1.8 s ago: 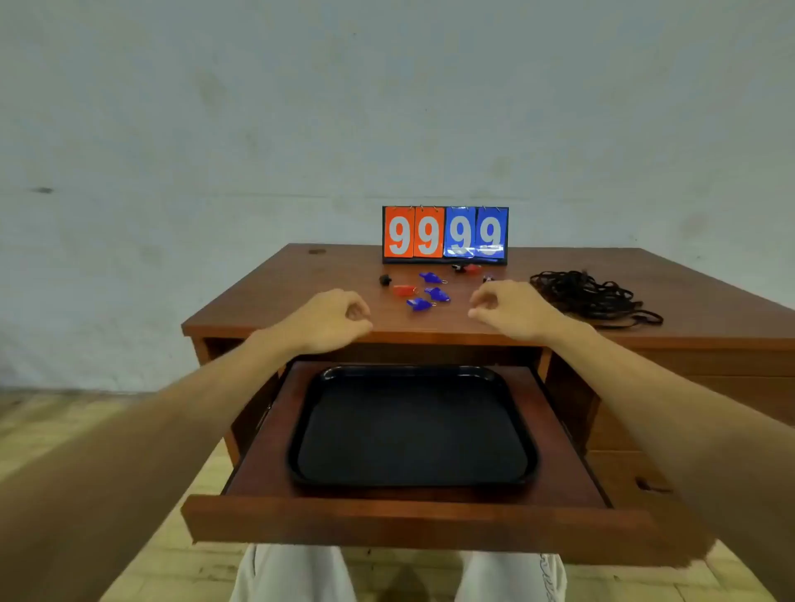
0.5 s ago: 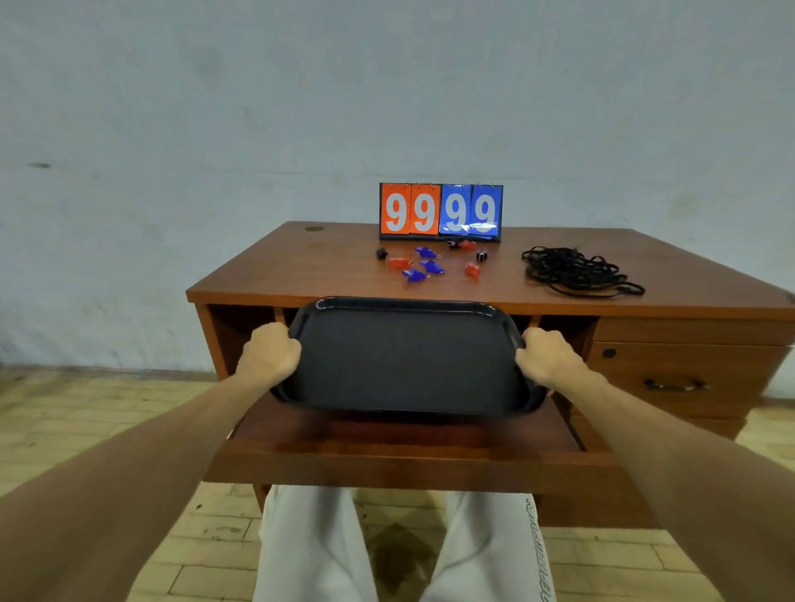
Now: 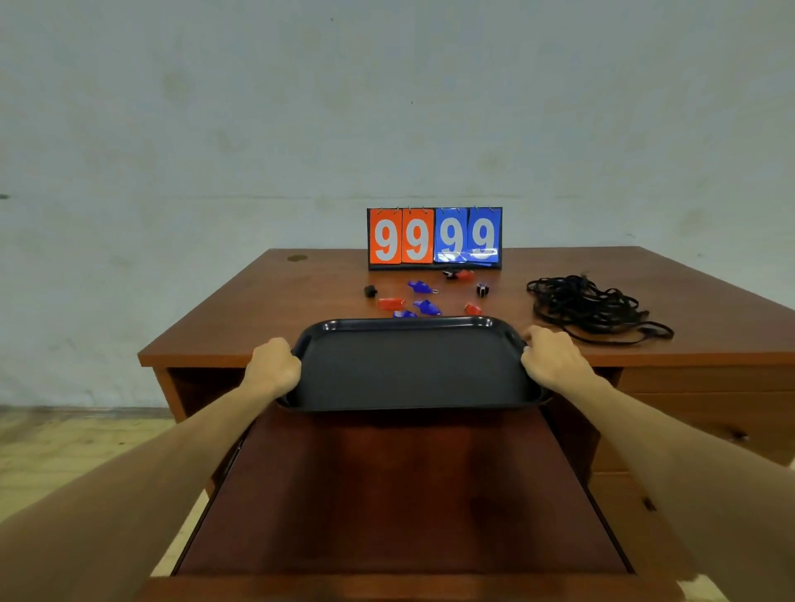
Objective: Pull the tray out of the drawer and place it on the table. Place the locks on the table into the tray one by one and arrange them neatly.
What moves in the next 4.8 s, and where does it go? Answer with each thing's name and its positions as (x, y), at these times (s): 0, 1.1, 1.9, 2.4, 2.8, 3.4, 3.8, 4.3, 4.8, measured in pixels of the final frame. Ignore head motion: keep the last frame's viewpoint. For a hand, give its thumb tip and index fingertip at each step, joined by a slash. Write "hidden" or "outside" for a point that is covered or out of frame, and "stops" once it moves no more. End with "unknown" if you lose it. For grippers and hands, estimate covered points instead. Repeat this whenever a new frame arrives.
black plastic tray: (411, 365) (409, 323) (414, 319) stops
red whistle: (390, 303) (390, 303) (390, 303) (389, 293) (387, 278) (357, 302) (361, 304) (364, 301) (365, 298)
blue whistle: (404, 314) (404, 314) (404, 314) (404, 299) (417, 295) (393, 308) (384, 304) (374, 302) (376, 297)
left hand: (287, 357)/(287, 370) (331, 304)/(324, 296) (392, 281)/(388, 280) (393, 283)/(396, 276) (387, 272)/(390, 264) (364, 294)/(363, 292) (363, 300)/(366, 289) (359, 302)/(368, 292) (358, 277)/(363, 272)
right hand: (530, 349)/(522, 344) (483, 303)/(490, 295) (410, 282)/(407, 271) (410, 285)/(408, 275) (411, 286)/(406, 272) (386, 299)/(373, 292) (374, 300)/(372, 281) (370, 305)/(372, 277) (399, 274)/(398, 268)

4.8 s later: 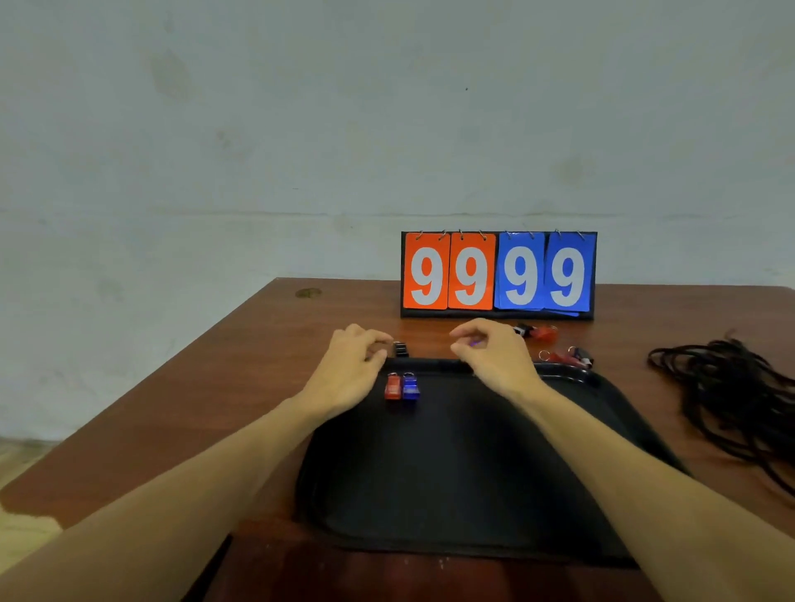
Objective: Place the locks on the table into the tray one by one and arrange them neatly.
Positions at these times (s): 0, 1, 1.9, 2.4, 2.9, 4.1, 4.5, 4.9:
black whistle: (400, 349) (437, 344) (433, 381) (434, 384) (433, 386) hidden hidden (436, 391)
blue whistle: (477, 343) (479, 333) (454, 380) (452, 384) (448, 388) (453, 397) stops
blue whistle: (513, 356) (513, 356) (513, 356) (513, 356) (513, 356) (513, 356) (530, 359) (506, 324)
left hand: (385, 347)/(395, 334) (448, 329)/(449, 329) (426, 391)/(431, 359) (431, 394)/(428, 359) (409, 405)/(421, 371) (541, 353)/(541, 354) (534, 355)/(542, 352) (525, 316)/(526, 303)
right hand: (451, 343)/(450, 331) (477, 332)/(474, 319) (451, 384)/(441, 357) (443, 391)/(434, 371) (440, 393)/(432, 370) (558, 351)/(561, 354) (558, 352)/(558, 348) (577, 350)/(571, 356)

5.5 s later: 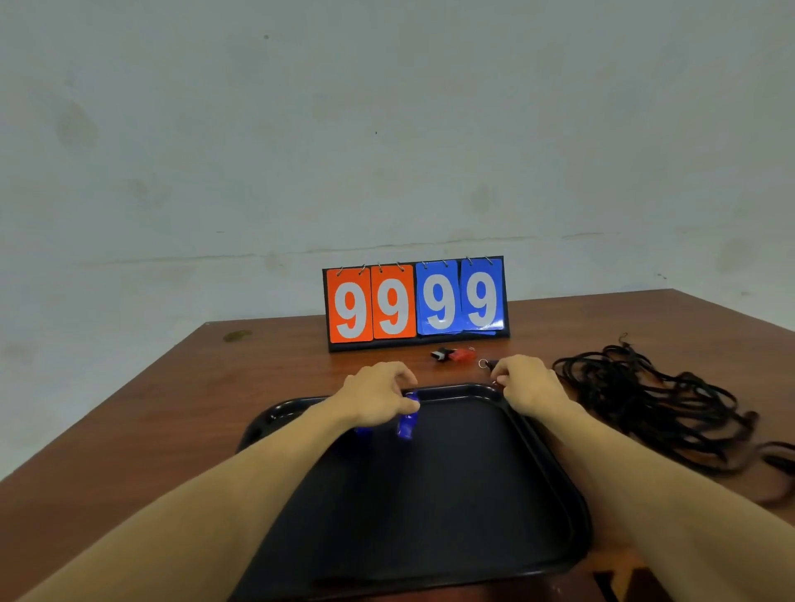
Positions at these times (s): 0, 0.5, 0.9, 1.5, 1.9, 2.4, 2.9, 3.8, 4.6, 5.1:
blue whistle: (407, 420) (405, 421) (403, 418) (388, 416) (390, 417) (381, 421) (379, 425) stops
red whistle: hidden hidden (425, 411) (428, 419) (421, 423) (403, 422) (393, 423) stops
black whistle: (441, 355) (441, 355) (441, 355) (441, 355) (441, 355) (441, 355) (441, 355) (442, 355) (421, 373) (412, 407)
black whistle: (492, 366) (492, 366) (492, 366) (492, 366) (492, 366) (492, 366) (492, 366) (499, 370) (463, 383) (445, 411)
left hand: (421, 402)/(420, 383) (422, 395)/(419, 400) (402, 427)/(411, 396) (402, 430)/(403, 409) (398, 426)/(403, 408) (387, 431)/(389, 408) (376, 433)/(382, 409) (445, 356)/(444, 347) (434, 379)/(426, 364) (435, 427)/(425, 404)
right hand: (499, 380)/(491, 377) (476, 348)/(474, 337) (421, 389)/(419, 387) (424, 387)/(415, 391) (416, 408)/(406, 403) (399, 434)/(396, 408) (393, 436)/(386, 400) (500, 347)/(498, 341) (459, 368)/(459, 357) (435, 398)/(437, 397)

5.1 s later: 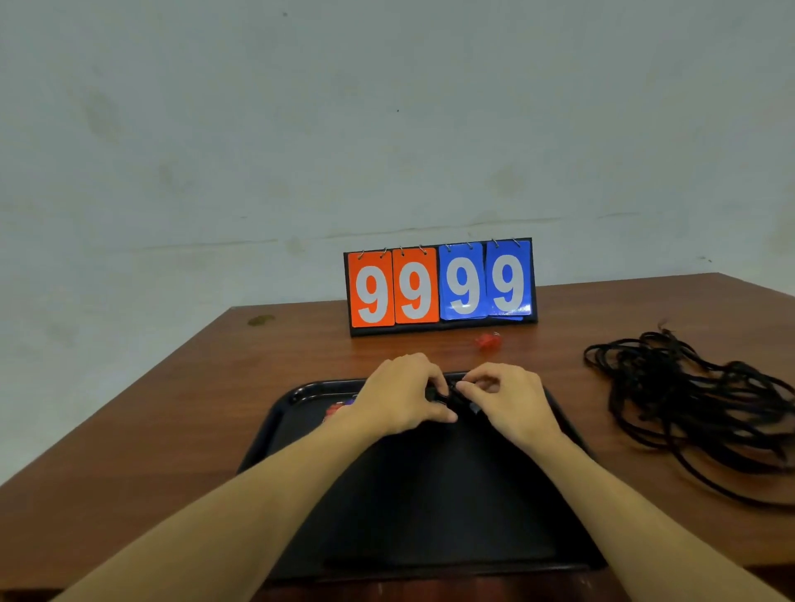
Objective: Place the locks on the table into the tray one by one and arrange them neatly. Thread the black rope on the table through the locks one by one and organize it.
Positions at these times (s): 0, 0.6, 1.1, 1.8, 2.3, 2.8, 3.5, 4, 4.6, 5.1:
black whistle: (468, 397) (458, 404) (450, 404) stops
red whistle: (488, 340) (488, 340) (488, 340) (486, 339) (477, 362) (466, 391) (465, 400) stops
black lanyard cord: hidden hidden hidden hidden hidden hidden hidden hidden (646, 395) (705, 236)
left hand: (458, 413)/(448, 390) (449, 415)/(447, 377) (442, 420)/(441, 378) (435, 338)/(438, 330) (395, 354)/(403, 348) (340, 420)/(342, 386) (344, 420)/(344, 399) (385, 400)/(383, 374) (542, 410)/(573, 393) (547, 336)/(545, 276)
right hand: (458, 383)/(460, 382) (458, 393)/(446, 387) (443, 396)/(445, 387) (476, 337)/(482, 323) (488, 342)/(482, 337) (470, 401)/(453, 376) (469, 415)/(459, 354) (505, 392)/(499, 361) (634, 391)/(632, 378) (673, 161)/(656, 178)

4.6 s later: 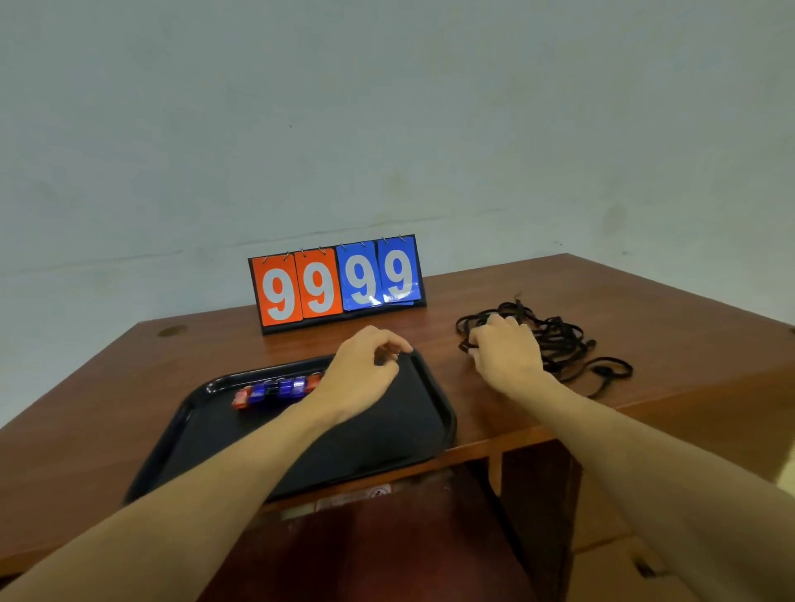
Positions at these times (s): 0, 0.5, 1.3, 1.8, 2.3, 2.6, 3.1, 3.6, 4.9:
black lanyard cord: (475, 343) (451, 241) (345, 315) (348, 396) (342, 406) (341, 400) (333, 397) (341, 402) (341, 402)
black lanyard cord: hidden hidden hidden hidden hidden hidden hidden (499, 350) (521, 197)
left hand: (395, 361)/(414, 345) (379, 303)/(379, 262) (230, 299)/(237, 322) (162, 421)/(155, 442) (220, 428)/(237, 411) (228, 436)/(234, 432) (238, 440)/(229, 445) (298, 423)/(290, 385) (510, 276)/(499, 241)
right hand: (472, 342)/(474, 334) (439, 180)/(434, 191) (291, 301)/(310, 337) (315, 394)/(332, 404) (329, 401)/(339, 405) (334, 398)/(341, 402) (429, 363)/(423, 367) (496, 341)/(496, 344) (524, 174)/(512, 164)

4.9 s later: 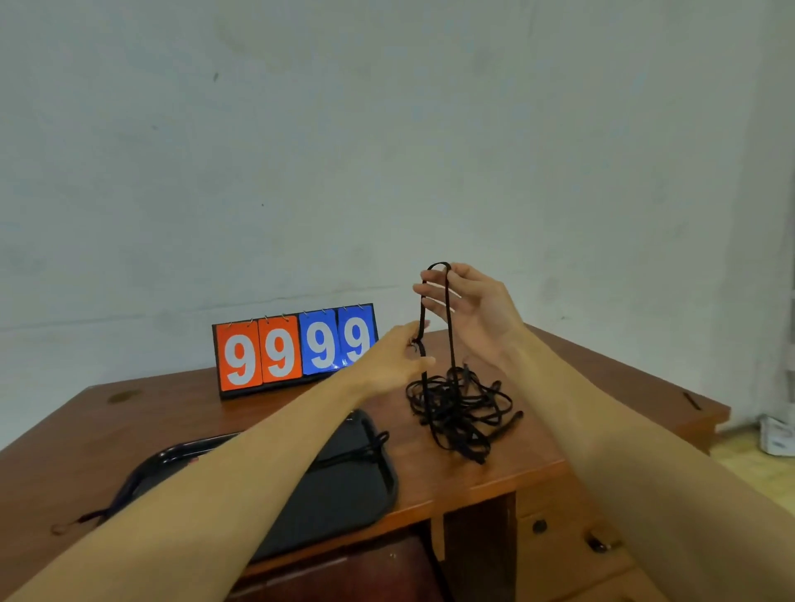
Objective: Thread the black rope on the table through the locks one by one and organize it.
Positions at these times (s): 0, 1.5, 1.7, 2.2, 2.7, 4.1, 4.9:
black lanyard cord: (445, 292) (206, 496) (201, 504) (222, 499) (230, 499) (225, 506) hidden
black lanyard cord: hidden hidden hidden hidden hidden (453, 432) (456, 346)
left hand: (438, 354)/(432, 322) (116, 508)/(108, 512) (107, 509)/(104, 504) (180, 498)/(199, 489) (177, 501)/(197, 492) (389, 429)/(400, 423) (418, 364)/(415, 326)
right hand: (445, 275)/(435, 268) (252, 470)/(265, 460) (243, 489)/(256, 482) (243, 483)/(262, 482) (254, 482)/(278, 475) (433, 440)/(447, 429) (466, 297)/(456, 304)

